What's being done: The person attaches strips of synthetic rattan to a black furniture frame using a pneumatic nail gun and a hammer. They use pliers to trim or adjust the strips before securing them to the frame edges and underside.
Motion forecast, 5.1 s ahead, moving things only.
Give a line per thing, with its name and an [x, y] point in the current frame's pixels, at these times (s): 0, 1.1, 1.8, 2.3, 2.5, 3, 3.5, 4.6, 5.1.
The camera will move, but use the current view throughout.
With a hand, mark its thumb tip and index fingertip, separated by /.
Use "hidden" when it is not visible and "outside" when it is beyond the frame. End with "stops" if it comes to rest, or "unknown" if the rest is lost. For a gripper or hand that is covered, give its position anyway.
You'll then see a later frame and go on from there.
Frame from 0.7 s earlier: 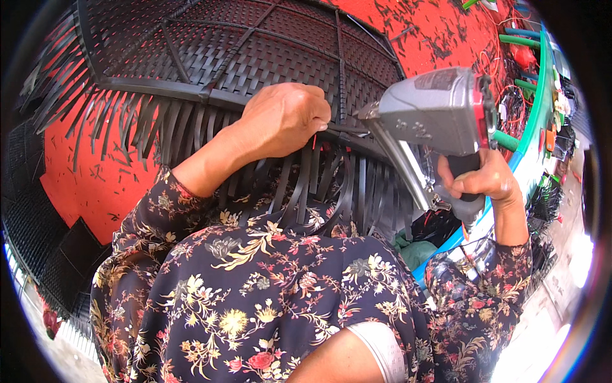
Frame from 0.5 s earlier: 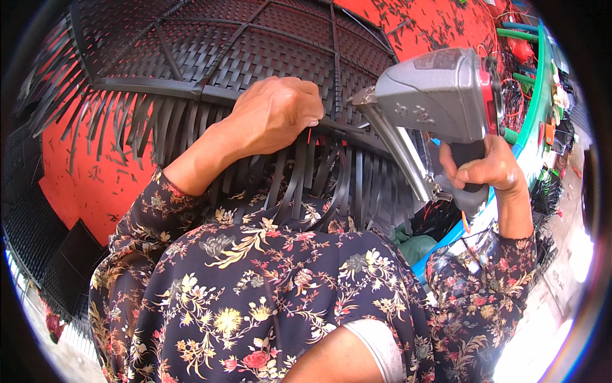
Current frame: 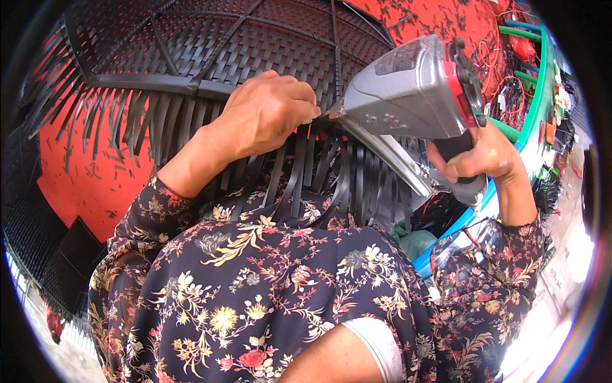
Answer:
grey pneumatic nail gun: [421, 110] [417, 103] [418, 98] [416, 100] [415, 100] [415, 102] [415, 103] [411, 104] [410, 105]
black woven rattan furniture frame: [215, 43] [212, 52] [214, 54] [214, 57] [213, 57] stops
left hand: [299, 117]/[308, 113] [301, 125]/[309, 121] [301, 128]/[311, 123] [303, 129]/[310, 124] [306, 128]/[308, 125] [305, 127]/[307, 124] [306, 129]/[307, 126] [304, 131]/[306, 125] [296, 135]/[308, 123]
right hand: [451, 171]/[414, 115] [456, 153]/[411, 124] [459, 145]/[413, 120] [460, 149]/[414, 123] [459, 149]/[413, 125] [458, 151]/[413, 128] [457, 154]/[415, 131] [454, 153]/[410, 132] [452, 156]/[411, 133]

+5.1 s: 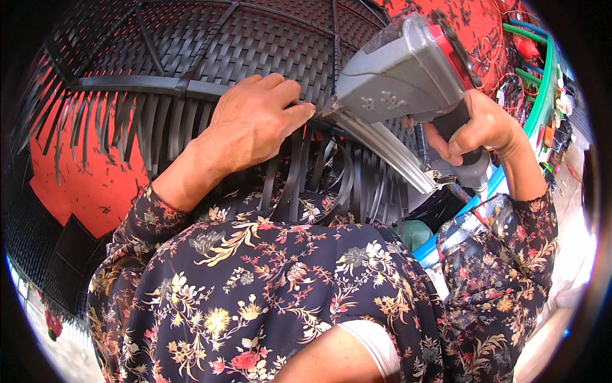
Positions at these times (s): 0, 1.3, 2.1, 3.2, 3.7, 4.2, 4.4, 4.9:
grey pneumatic nail gun: [415, 95] [486, 134] [508, 170] [509, 152] [507, 154] [502, 149] stops
black woven rattan furniture frame: [203, 45] [248, 16] [257, 9] outside outside outside outside outside
wooden-handled hammer: hidden hidden hidden hidden [497, 246] [497, 246] [496, 237] [525, 248]
left hand: [292, 121]/[305, 109] [259, 84]/[268, 72] [234, 82]/[244, 69] [208, 78]/[217, 63] [209, 65]/[220, 51] [215, 61]/[225, 48] [218, 57]/[227, 45] [220, 58]/[229, 45]
right hand: [457, 152]/[415, 124] [491, 158]/[488, 157] [527, 167]/[525, 167] [506, 149]/[521, 159] [513, 147]/[523, 148] [478, 201]/[480, 200] [477, 202]/[476, 203] [513, 208]/[511, 206]

